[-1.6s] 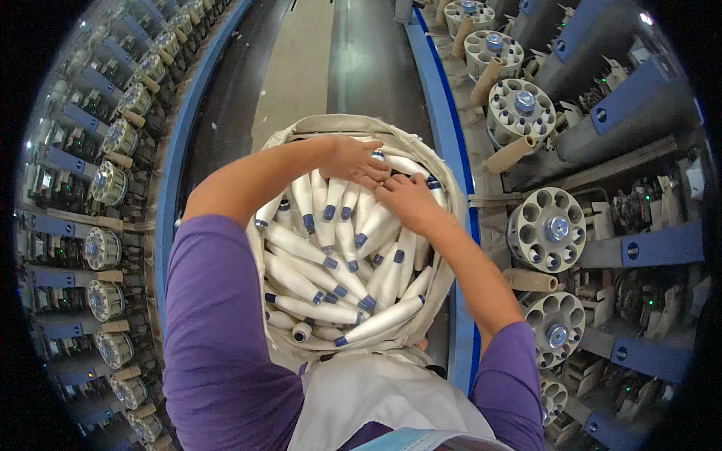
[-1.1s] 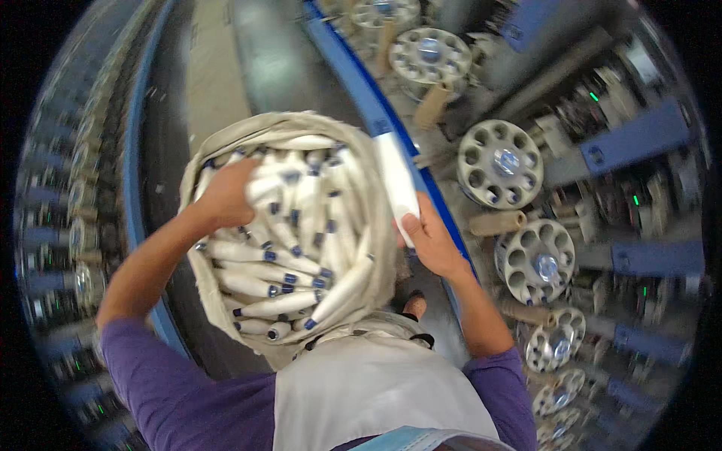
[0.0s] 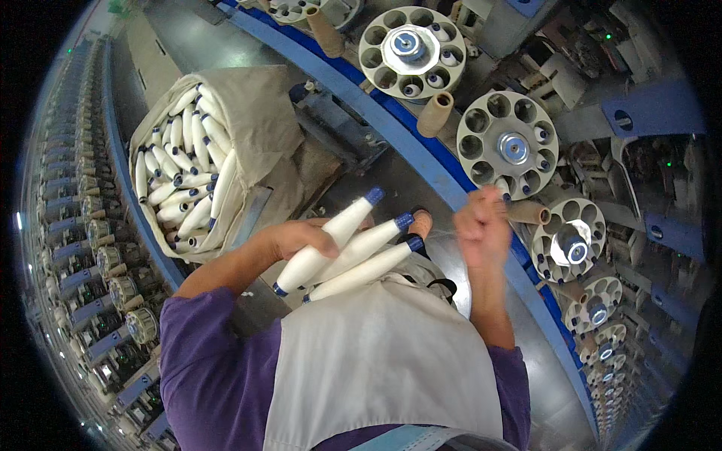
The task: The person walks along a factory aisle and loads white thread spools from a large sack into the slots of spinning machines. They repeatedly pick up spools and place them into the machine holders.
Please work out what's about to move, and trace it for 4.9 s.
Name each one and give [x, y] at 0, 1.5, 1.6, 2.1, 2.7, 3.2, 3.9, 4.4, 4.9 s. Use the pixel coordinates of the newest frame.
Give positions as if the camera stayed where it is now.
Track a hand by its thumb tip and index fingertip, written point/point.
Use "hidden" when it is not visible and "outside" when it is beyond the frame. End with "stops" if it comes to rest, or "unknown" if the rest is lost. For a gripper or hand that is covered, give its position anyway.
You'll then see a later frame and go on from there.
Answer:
large cloth sack of spools: [212, 163] [212, 163] [212, 163] [212, 163] [181, 164] [250, 157] stops
bunch of white thread spools: [347, 248] [417, 207] [434, 169] [498, 145] hidden hidden hidden hidden hidden
white thread spool: [363, 271] [446, 249] [486, 203] hidden hidden hidden hidden hidden hidden
bunch of white thread spools: hidden hidden hidden hidden hidden [163, 176] [212, 172] [360, 230] [424, 272]
left hand: [335, 252]/[359, 237] [411, 239]/[430, 179] [444, 191]/[450, 140] [507, 154]/[497, 126] [152, 176]/[141, 168] [153, 191]/[166, 158] [196, 181]/[236, 173] [354, 240]/[377, 218] [446, 287]/[438, 274]
right hand: [454, 202]/[444, 206] [473, 248]/[468, 246] [498, 223]/[502, 221] [533, 149]/[537, 140] [321, 80]/[317, 65] [190, 137]/[175, 140] [284, 168]/[282, 167] [416, 227]/[419, 215] [462, 263]/[464, 252]

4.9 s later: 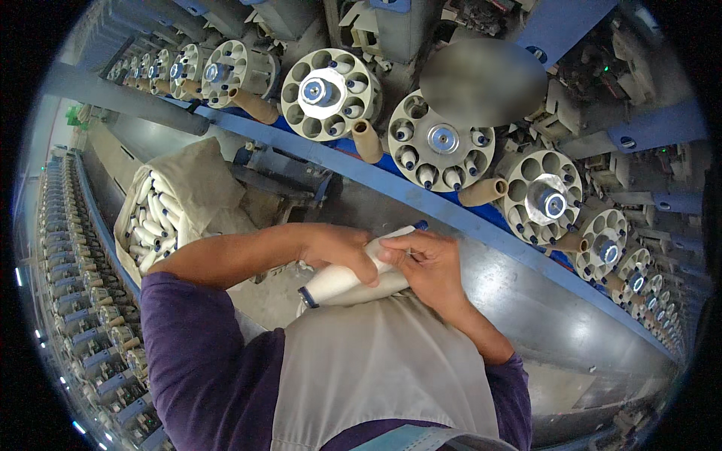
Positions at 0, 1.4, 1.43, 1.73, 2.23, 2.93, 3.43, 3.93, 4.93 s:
large cloth sack of spools: [180, 209] [180, 209] [180, 209] [180, 209] [180, 209] [180, 209] [180, 209] [180, 209] [165, 219]
bunch of white thread spools: [355, 276] [483, 191] [470, 203] [401, 235] [439, 233] [561, 251] [590, 259] hidden hidden
left hand: [375, 285]/[378, 275] [508, 193]/[505, 171] [497, 204]/[489, 186] [415, 205]/[416, 206] [448, 247]/[454, 228] [564, 255]/[564, 237] [582, 270]/[592, 253] [366, 265]/[367, 251] [161, 264]/[156, 259]
right hand: [389, 258]/[389, 248] [576, 214]/[570, 215] [591, 219]/[584, 223] [568, 206]/[560, 209] [567, 205]/[578, 195] [605, 249]/[607, 253] [601, 270]/[601, 273] [610, 257]/[614, 247] [212, 189]/[208, 175]

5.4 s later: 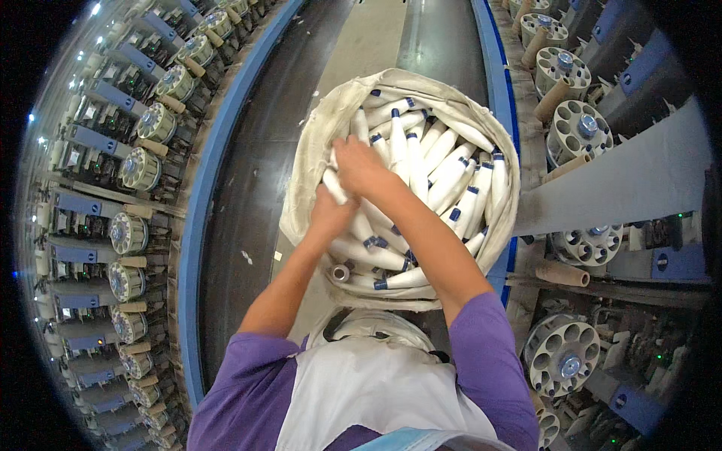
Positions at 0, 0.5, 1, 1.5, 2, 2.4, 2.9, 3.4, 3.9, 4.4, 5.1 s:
white thread spool: hidden [482, 164] [564, 378] hidden hidden hidden hidden hidden hidden hidden hidden
bunch of white thread spools: hidden [369, 216] [387, 246] [404, 355] [423, 334] [445, 321] [435, 359] [430, 387] [431, 369] [528, 400] hidden
white thread spool: hidden hidden hidden hidden hidden hidden hidden hidden hidden [510, 424] [536, 429]
left hand: [355, 199]/[337, 191] [340, 223]/[382, 200] [372, 288]/[393, 235] [404, 350]/[429, 346] [414, 327]/[422, 324] [445, 329]/[446, 328] [438, 367]/[438, 355] [436, 400]/[433, 388] [449, 371]/[435, 361] [518, 411]/[537, 405] [522, 450]/outside
right hand: [343, 165]/[340, 148] [485, 171]/[493, 155] [571, 381]/[575, 374] [483, 382]/[490, 348] [566, 445]/[560, 442] [467, 349]/[469, 339] [454, 391]/[457, 384] [455, 399]/[467, 397] [464, 419]/[472, 414] [497, 428]/[502, 429] [559, 430]/[553, 428]

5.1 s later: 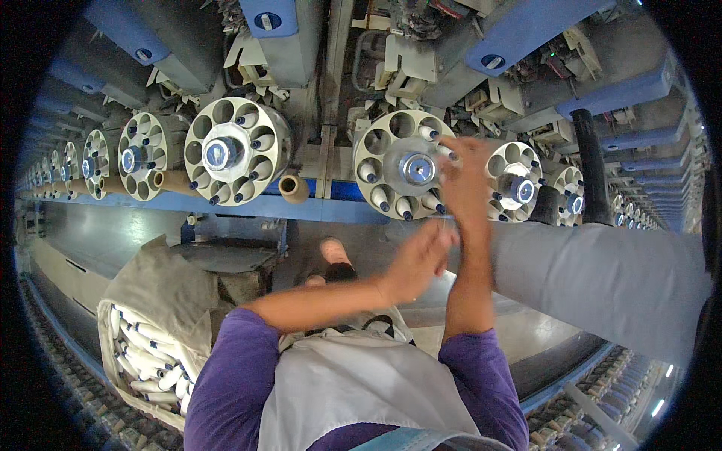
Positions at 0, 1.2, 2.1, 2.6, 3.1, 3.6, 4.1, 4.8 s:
bunch of white thread spools: hidden hidden [121, 299] [169, 355] [260, 367] [272, 349] [270, 349] [256, 353]
left hand: [445, 229]/[451, 236] [154, 365]/[148, 363] [152, 370]/[162, 367] [160, 369]/[168, 325] [253, 392]/[268, 359] [268, 361]/[283, 331] [265, 366]/[285, 329] [246, 371]/[265, 323]
right hand: [417, 153]/[418, 159] [182, 218]/[185, 209] [107, 288]/[102, 277] [224, 389]/[199, 407] [255, 335]/[271, 325] [276, 314]/[274, 310] [266, 258]/[266, 258] [287, 261]/[284, 264]

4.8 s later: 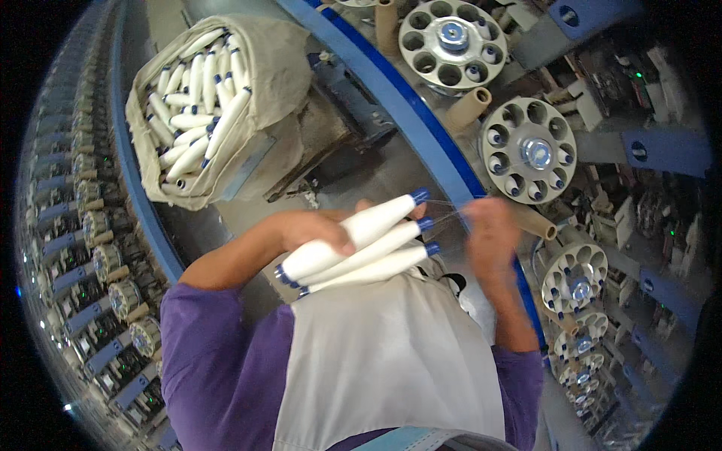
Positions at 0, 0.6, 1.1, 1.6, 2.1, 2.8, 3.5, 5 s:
bunch of white thread spools: [359, 246] [349, 240] [426, 40] [419, 58] hidden hidden hidden hidden
bunch of white thread spools: hidden hidden hidden hidden hidden hidden [248, 195] [407, 186]
left hand: [345, 255]/[389, 229] [360, 250]/[386, 215] [446, 64]/[425, 16] [437, 63]/[414, 48] [226, 126]/[206, 112] [205, 105]/[218, 90] [229, 223]/[265, 199] [406, 176]/[426, 180]
right hand: [471, 216]/[468, 214] [393, 248]/[393, 260] [514, 131]/[516, 140] [469, 7]/[467, 15] [414, 11]/outside [233, 80]/[246, 77] [277, 171]/[270, 166] [581, 154]/[568, 163]

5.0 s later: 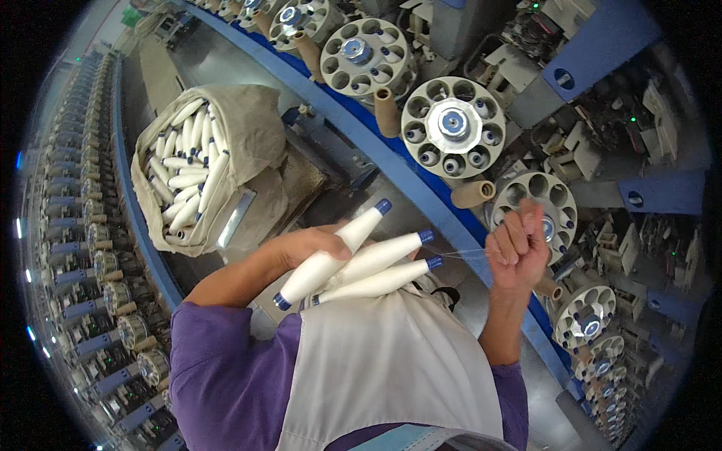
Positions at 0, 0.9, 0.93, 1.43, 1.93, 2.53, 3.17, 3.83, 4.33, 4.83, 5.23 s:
bunch of white thread spools: [355, 262] [264, 190] [265, 188] [371, 81] [389, 77] [301, 157] [291, 172] [530, 261] [537, 212] [521, 203] [525, 223]
left hand: [346, 256]/[381, 251] [257, 169]/[306, 183] [258, 171]/[307, 182] [381, 100]/[388, 77] [407, 78]/[407, 61] [309, 146]/[319, 139] [302, 149]/[308, 154] [554, 279]/[552, 272] [555, 201]/[553, 208] [528, 237]/[524, 222] [534, 248]/[539, 232]
right hand: [549, 212]/[531, 227] [546, 250]/[562, 249] [517, 239]/[532, 231] [423, 133]/[428, 141] [426, 110]/[437, 115] [511, 125]/[506, 125] [535, 201]/[545, 202] [613, 268]/[611, 271] [584, 321]/[577, 321] [530, 381]/[529, 378] [557, 303]/[559, 297]

